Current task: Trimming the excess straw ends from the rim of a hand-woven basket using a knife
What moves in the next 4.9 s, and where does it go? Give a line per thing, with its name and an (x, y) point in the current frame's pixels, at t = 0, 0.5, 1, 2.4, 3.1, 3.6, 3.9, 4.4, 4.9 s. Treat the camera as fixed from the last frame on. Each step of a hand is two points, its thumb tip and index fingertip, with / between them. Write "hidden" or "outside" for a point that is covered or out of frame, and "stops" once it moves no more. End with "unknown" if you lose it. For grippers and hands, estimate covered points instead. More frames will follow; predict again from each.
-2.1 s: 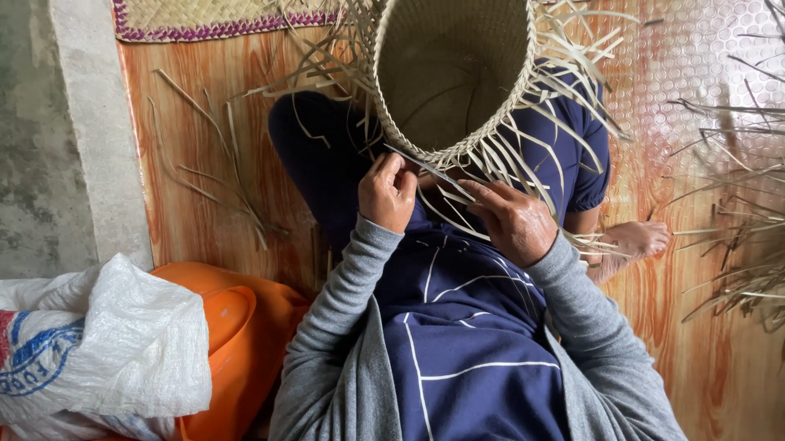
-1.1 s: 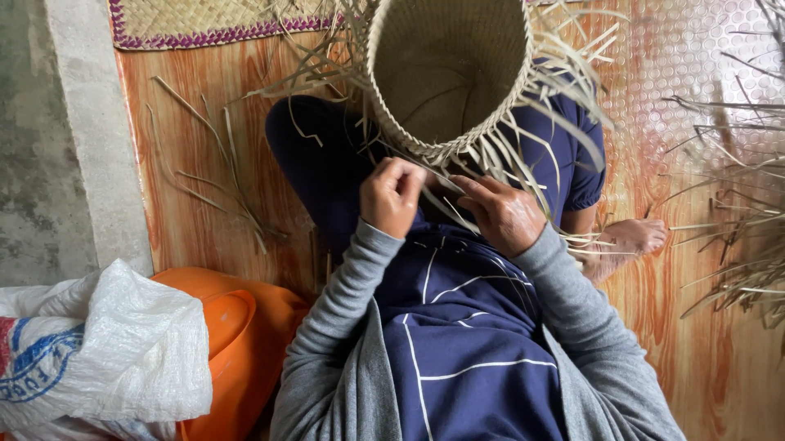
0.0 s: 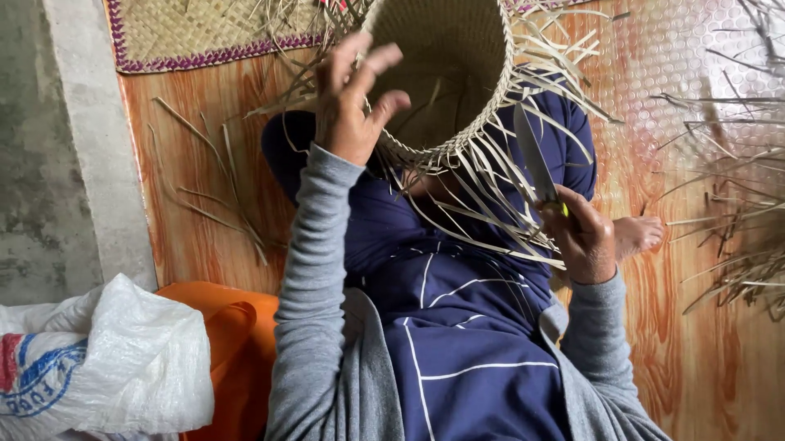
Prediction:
woven straw basket: (435, 71) (438, 35) (439, 38) (405, 82) stops
knife with yellow-green handle: (540, 169) (508, 172) (499, 177) (472, 153) (439, 132) (439, 170) (425, 200) (421, 197) (418, 203)
left hand: (416, 94)/(396, 53) (433, 110)/(415, 114) (441, 99)/(422, 107) (396, 156)/(372, 154) (298, 207)/(308, 212) (357, 172)/(353, 162) (382, 165)/(373, 165) (380, 176)/(376, 173) (380, 175)/(374, 177)
right hand: (545, 215)/(548, 188) (513, 209)/(509, 191) (506, 213)/(500, 202) (455, 178)/(468, 156) (438, 166)/(450, 158) (440, 213)/(459, 189) (444, 240)/(447, 218) (443, 236)/(438, 211) (437, 244)/(432, 216)

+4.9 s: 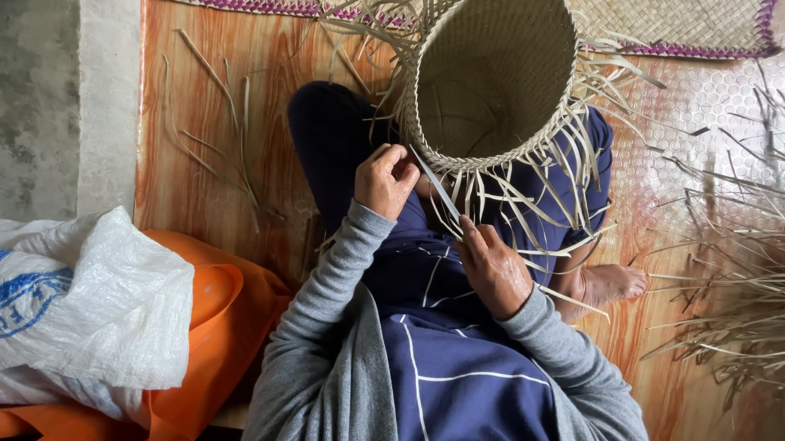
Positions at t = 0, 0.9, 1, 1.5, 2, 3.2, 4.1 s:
knife with yellow-green handle: (448, 201) (449, 198) (451, 199) (458, 198) (455, 189) (560, 211) (554, 197)
long straw strip: hidden hidden hidden hidden (445, 204) (311, 114) (248, 205)
left hand: (413, 164)/(408, 165) (414, 164)/(410, 163) (414, 166)/(410, 163) (415, 166)/(411, 166) (435, 177)/(434, 177) (169, 78)/(178, 89) (263, 220)/(255, 223)
right hand: (458, 245)/(460, 217) (464, 238)/(465, 210) (467, 236)/(469, 209) (473, 230)/(476, 211) (464, 218)/(464, 199) (531, 230)/(537, 241) (522, 222)/(520, 218)

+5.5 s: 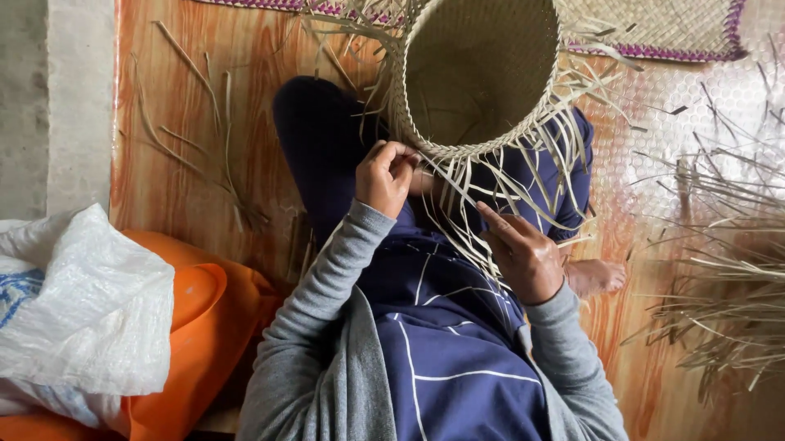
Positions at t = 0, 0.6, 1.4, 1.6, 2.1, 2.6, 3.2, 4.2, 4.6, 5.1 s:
knife with yellow-green handle: (459, 192) (450, 191) (447, 187) (449, 186) (443, 166) (516, 174) (519, 172) (509, 198) (490, 199) (472, 193)
long curved straw strip: hidden (318, 229) (315, 214) (305, 217) (275, 197) (231, 166) (213, 128) (253, 149) stops
left hand: (420, 159)/(415, 161) (413, 163)/(409, 165) (410, 164)/(408, 167) (408, 165)/(407, 169) (406, 153)/(409, 153) (108, 119)/(85, 111) (241, 194)/(234, 181) (405, 152)/(406, 152) (434, 158)/(422, 162) (424, 167)/(421, 164)
right hand: (488, 232)/(480, 206) (473, 236)/(464, 205) (476, 228)/(465, 197) (477, 225)/(466, 195) (474, 213)/(467, 183) (527, 225)/(529, 183) (521, 220)/(530, 178) (513, 238)/(522, 208) (508, 229)/(503, 207) (498, 225)/(489, 205)

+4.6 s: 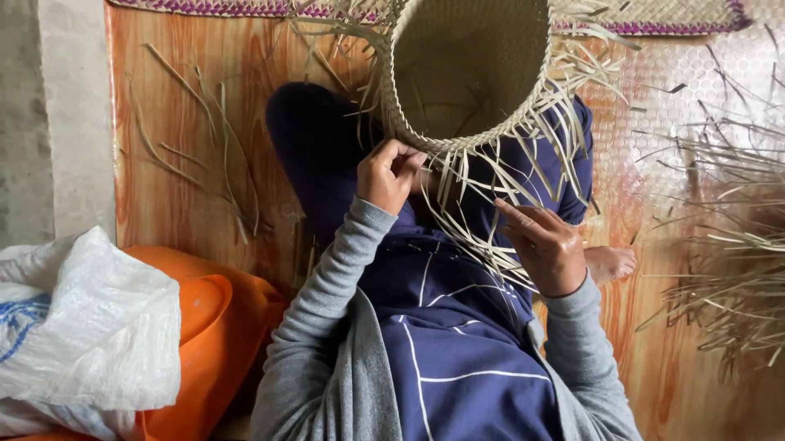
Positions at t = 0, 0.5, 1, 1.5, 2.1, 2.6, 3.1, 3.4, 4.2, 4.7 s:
knife with yellow-green handle: (483, 196) (464, 191) (459, 188) (461, 192) (460, 193) (454, 189) (441, 174) (453, 171) (496, 179) (457, 179)
left hand: (426, 156)/(413, 160) (416, 165)/(413, 163) (408, 166)/(406, 171) (408, 167)/(406, 170) (409, 169)/(406, 172) (408, 171)/(406, 173) (412, 171)/(408, 175) (427, 167)/(426, 170) (432, 158)/(414, 157) (409, 166)/(407, 169)
right hand: (504, 225)/(497, 203) (492, 222)/(482, 203) (485, 221)/(475, 200) (486, 221)/(471, 202) (490, 225)/(472, 203) (482, 222)/(469, 198) (467, 206)/(457, 180) (478, 204)/(471, 178) (511, 219)/(515, 192) (484, 214)/(477, 192)

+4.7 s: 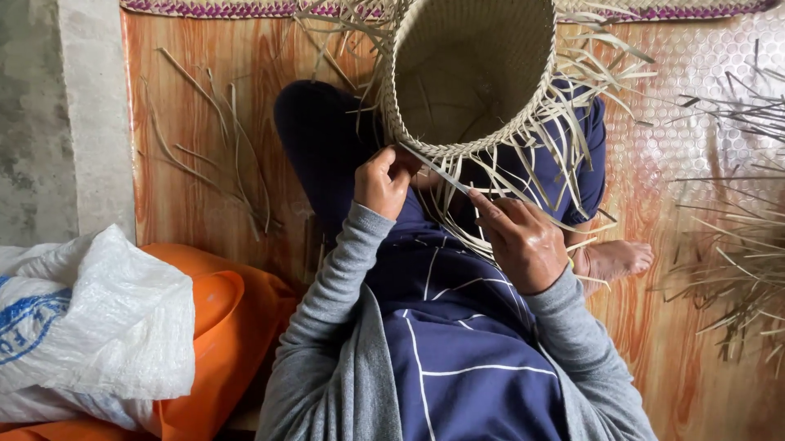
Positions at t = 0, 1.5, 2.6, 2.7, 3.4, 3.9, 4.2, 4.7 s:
woven straw basket: (472, 67) (472, 67) (448, 27) (439, 19) (434, 23) (441, 28) (442, 43) (441, 38)
knife with yellow-green handle: (451, 180) (455, 180) (542, 177) (541, 171) (504, 124) (510, 125) (526, 138) (555, 195)
left hand: (407, 167)/(405, 170) (426, 168)/(426, 176) (442, 115)/(430, 116) (449, 114)/(437, 115) (460, 126)/(451, 124) (463, 124)/(459, 127) (479, 140)/(470, 123) (454, 109)/(447, 115)
right hand: (480, 215)/(472, 193) (481, 205)/(472, 181) (479, 217)/(494, 217) (472, 204)/(482, 219) (450, 144)/(470, 125) (465, 144)/(469, 147) (478, 152)/(479, 163) (541, 225)/(546, 199)

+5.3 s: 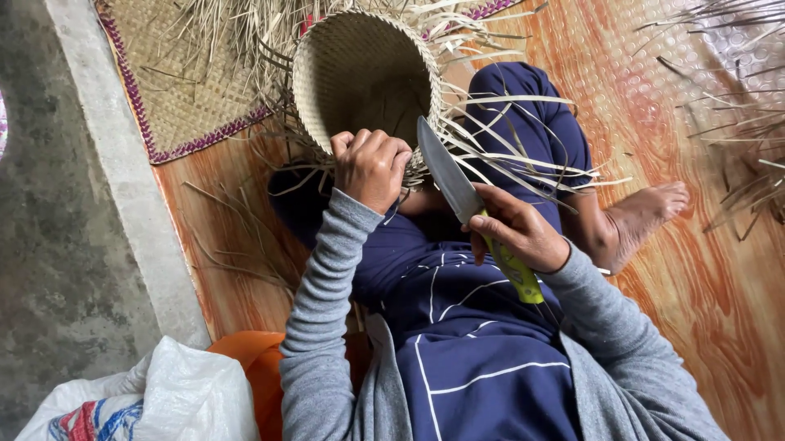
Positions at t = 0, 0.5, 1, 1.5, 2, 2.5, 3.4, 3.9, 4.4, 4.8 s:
knife with yellow-green handle: (470, 206) (459, 199) (484, 171) (487, 166) (491, 156) (503, 128) (495, 113) (492, 115) (489, 124) hidden
left hand: (413, 151)/(404, 151) (410, 149)/(399, 151) (355, 138)/(362, 130) (423, 163)/(428, 163) (425, 169)/(429, 167) (427, 172)/(433, 172) (428, 168)/(431, 173) (434, 171)/(435, 171) (441, 176)/(443, 172) (355, 100)/(348, 111)
right hand: (477, 222)/(461, 187) (468, 214)/(451, 185) (498, 199)/(484, 155) (496, 201)/(493, 169) (514, 155)/(483, 155) (496, 125)/(478, 129) (480, 124)/(468, 123) (481, 129)/(461, 131) (465, 136)/(465, 138) (543, 167)/(534, 141)

